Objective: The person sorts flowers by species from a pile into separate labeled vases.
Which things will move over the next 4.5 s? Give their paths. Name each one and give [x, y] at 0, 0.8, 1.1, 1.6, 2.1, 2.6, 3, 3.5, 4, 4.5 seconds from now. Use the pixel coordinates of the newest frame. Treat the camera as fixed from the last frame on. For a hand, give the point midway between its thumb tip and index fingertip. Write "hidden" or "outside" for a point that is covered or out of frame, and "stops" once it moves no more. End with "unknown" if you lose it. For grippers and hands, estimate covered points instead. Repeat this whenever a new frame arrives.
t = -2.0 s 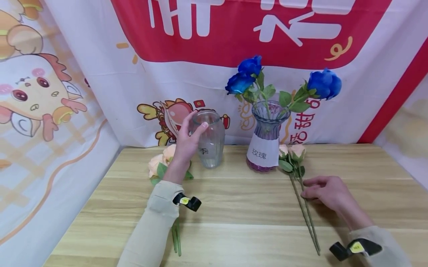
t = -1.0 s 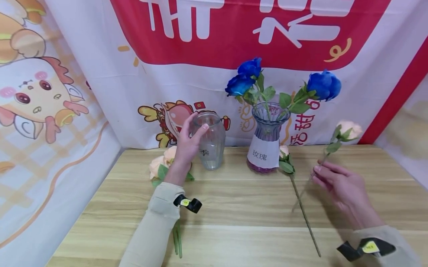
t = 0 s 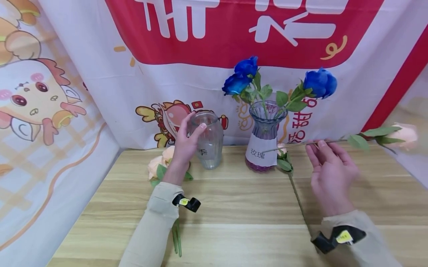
peach rose with dark stem: [348, 139] [321, 125] [311, 121] [287, 113] [271, 111] [251, 108] [235, 105] [227, 101] [216, 101] [211, 114]
right hand: [320, 138] [288, 121] [280, 116] [261, 109] [246, 109] [231, 111] [220, 110] [216, 109] [209, 110] [211, 112]

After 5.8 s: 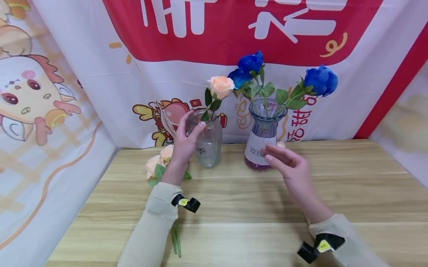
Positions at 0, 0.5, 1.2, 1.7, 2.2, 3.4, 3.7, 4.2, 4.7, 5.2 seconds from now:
peach rose with dark stem: [282, 146] [282, 146] [282, 146] [282, 146] [294, 184] [299, 166] [319, 158] [333, 158] [335, 155] [319, 138]
right hand: [262, 150] [288, 154] [293, 165] [289, 179] [290, 182] [292, 166] [304, 159] [312, 155] [311, 150] [295, 132]

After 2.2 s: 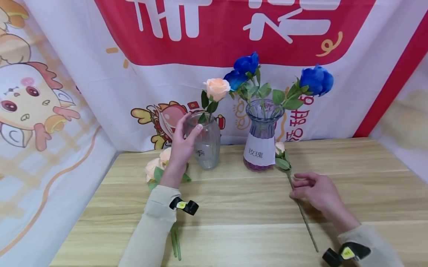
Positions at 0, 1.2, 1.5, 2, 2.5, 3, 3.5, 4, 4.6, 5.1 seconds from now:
peach rose with dark stem: [292, 185] [296, 166] [315, 157] [330, 157] [332, 155] [315, 137] [291, 128] [268, 120] [250, 110] [234, 104]
right hand: [289, 182] [290, 166] [302, 159] [310, 155] [308, 150] [291, 132] [269, 122] [247, 118] [234, 112] [222, 108]

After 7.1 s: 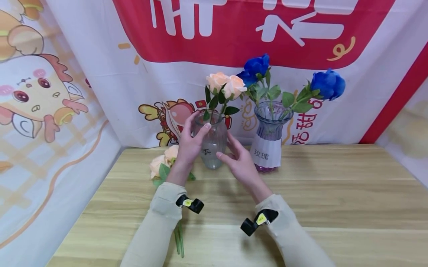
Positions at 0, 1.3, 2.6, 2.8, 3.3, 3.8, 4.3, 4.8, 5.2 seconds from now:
peach rose with light green stem: [171, 154] [171, 154] [171, 154] [171, 154] [181, 186] [179, 184] [164, 158] [143, 139] [134, 122]
left hand: [201, 117] [159, 156] [173, 199] [174, 197] [180, 195] [178, 190] [177, 168] [165, 141] [157, 121]

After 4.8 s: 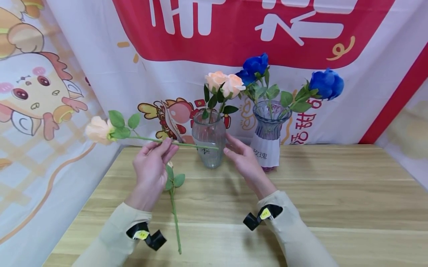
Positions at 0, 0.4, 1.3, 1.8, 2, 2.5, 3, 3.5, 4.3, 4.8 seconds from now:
peach rose with light green stem: [142, 138] [132, 121] [157, 102] [184, 98] [193, 106] stops
left hand: [164, 139] [156, 120] [183, 107] [191, 110] [190, 111] [181, 129] [168, 176] [171, 189] [173, 195] [171, 179]

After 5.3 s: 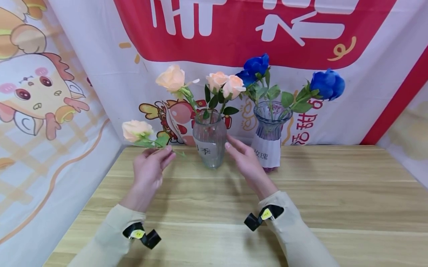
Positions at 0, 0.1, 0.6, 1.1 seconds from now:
peach rose with light green stem: [156, 146] [155, 141] [140, 121] hidden
left hand: [163, 146] [161, 138] [150, 114] unknown

